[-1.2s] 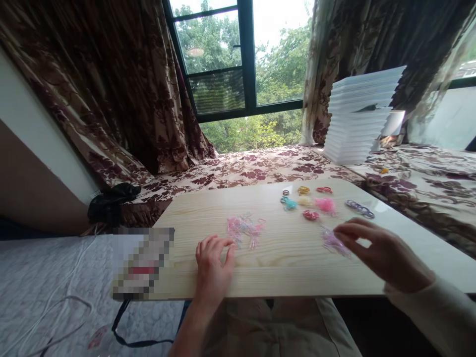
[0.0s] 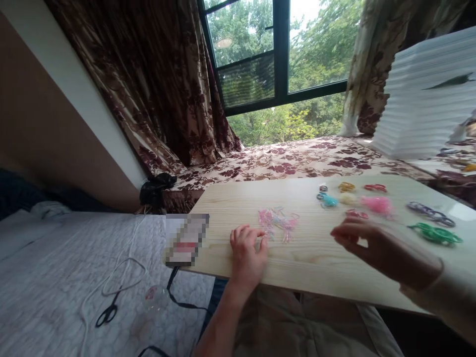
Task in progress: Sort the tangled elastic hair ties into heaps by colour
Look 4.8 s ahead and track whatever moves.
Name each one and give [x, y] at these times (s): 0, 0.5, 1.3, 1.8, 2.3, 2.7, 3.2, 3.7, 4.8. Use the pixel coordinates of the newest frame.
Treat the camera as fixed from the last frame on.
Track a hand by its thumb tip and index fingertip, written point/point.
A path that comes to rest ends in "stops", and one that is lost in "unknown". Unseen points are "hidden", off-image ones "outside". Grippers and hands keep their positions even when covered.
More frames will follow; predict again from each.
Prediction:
pale yellow hair tie: hidden hidden hidden hidden hidden [287, 235] [301, 235] [324, 240] hidden
left hand: [262, 237]/[266, 235] [267, 236]/[272, 238] [270, 232]/[271, 235] [268, 230]/[271, 235] [268, 229]/[272, 232] [280, 231]/[285, 236] [292, 233]/[298, 237] [268, 227]/[273, 230] [259, 228]/[264, 228]
right hand: [332, 232]/[335, 239] [306, 239]/[302, 243] [306, 239]/[301, 243] [305, 239]/[302, 244] [305, 239]/[302, 244] [307, 238]/[302, 242] [308, 237]/[302, 235] [329, 234]/[329, 243] unknown

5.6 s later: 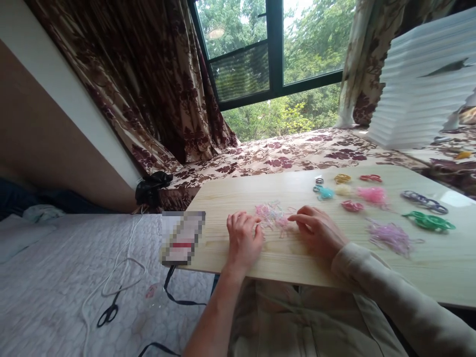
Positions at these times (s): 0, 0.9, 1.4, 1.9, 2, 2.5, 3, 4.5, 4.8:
pink hair tie: [287, 222] [291, 229] [291, 227] [292, 228] [292, 228] [293, 225] [291, 223] [369, 185] [359, 183]
left hand: [257, 225]/[262, 222] [273, 235]/[279, 235] [260, 227]/[267, 224] [261, 227]/[268, 225] [262, 229]/[270, 228] [268, 233]/[269, 232] [267, 230]/[271, 234] [266, 224]/[270, 221] [266, 224]/[271, 221]
right hand: [299, 220]/[287, 223] [301, 224]/[292, 228] [297, 226]/[292, 227] [296, 224]/[294, 230] [296, 224]/[295, 229] [297, 222]/[293, 225] [294, 222]/[291, 225] [372, 181]/[376, 186] [354, 181]/[355, 176]

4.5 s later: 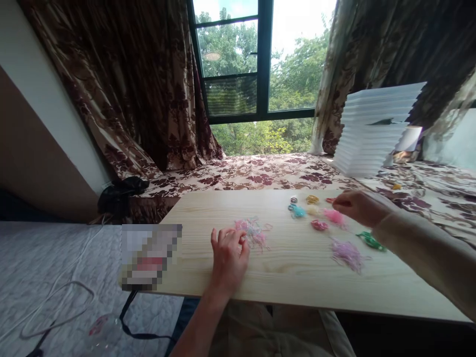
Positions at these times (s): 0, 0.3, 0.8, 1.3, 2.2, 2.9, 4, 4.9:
pink hair tie: [332, 206] [324, 204] [322, 204] hidden hidden hidden hidden hidden
left hand: [243, 239]/[248, 236] [244, 239]/[248, 236] [244, 240]/[249, 238] [244, 239]/[248, 237] [237, 246]/[242, 243] stops
right hand: [333, 203]/[336, 208] [321, 202]/[322, 197] [318, 202]/[320, 197] unknown

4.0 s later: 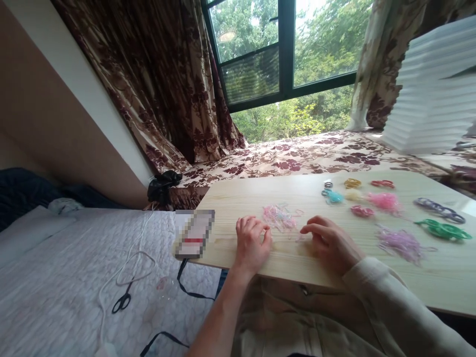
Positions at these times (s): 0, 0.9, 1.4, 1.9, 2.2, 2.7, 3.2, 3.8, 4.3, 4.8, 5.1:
light purple hair tie: [300, 238] [299, 235] [299, 236] [300, 235] [300, 235] [301, 234] [299, 238] [300, 238] [298, 239] [311, 237] [397, 238]
right hand: [316, 231]/[301, 234] [304, 231]/[299, 231] [302, 231]/[300, 235] [301, 230]/[302, 237] [302, 228]/[303, 237] [304, 226]/[304, 236] [304, 229]/[301, 237] [316, 232]/[301, 233] [304, 236]/[302, 237] [315, 235]/[315, 242] [397, 235]/[396, 239]

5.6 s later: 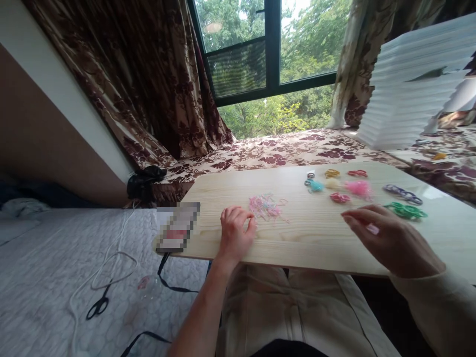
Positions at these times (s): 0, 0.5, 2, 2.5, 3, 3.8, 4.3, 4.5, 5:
translucent pale hair tie: hidden hidden [279, 225] [283, 222] [282, 224] [285, 222] [367, 228] [414, 217] [407, 225]
right hand: [345, 216]/[341, 218] [292, 216]/[288, 220] [293, 223]/[278, 225] [297, 220]/[285, 219] [286, 222]/[284, 223] [288, 218]/[287, 225] [371, 229]/[366, 229] [414, 218]/[412, 222] [412, 217]/[409, 236]

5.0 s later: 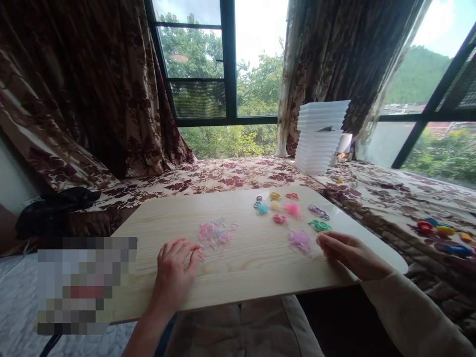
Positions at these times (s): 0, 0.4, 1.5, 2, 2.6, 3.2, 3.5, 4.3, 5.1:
translucent pale hair tie: [318, 240] [312, 243] [299, 250] hidden hidden hidden hidden hidden hidden
pink hair tie: hidden hidden hidden hidden hidden hidden [208, 258] [208, 254] [237, 254]
left hand: [195, 249]/[200, 249] [194, 251]/[200, 250] [195, 250]/[200, 250] [195, 250]/[200, 250] [196, 249]/[203, 248] [188, 250]/[196, 247] [187, 255]/[198, 255] [181, 253]/[193, 243] [184, 252]/[194, 245]
right hand: [318, 234]/[321, 249] [312, 240]/[311, 245] [300, 250]/[302, 258] [304, 210]/[306, 216] [254, 256]/[252, 260] [225, 249]/[218, 251] [216, 254]/[209, 259] [209, 249]/[212, 259] [235, 247]/[249, 265]

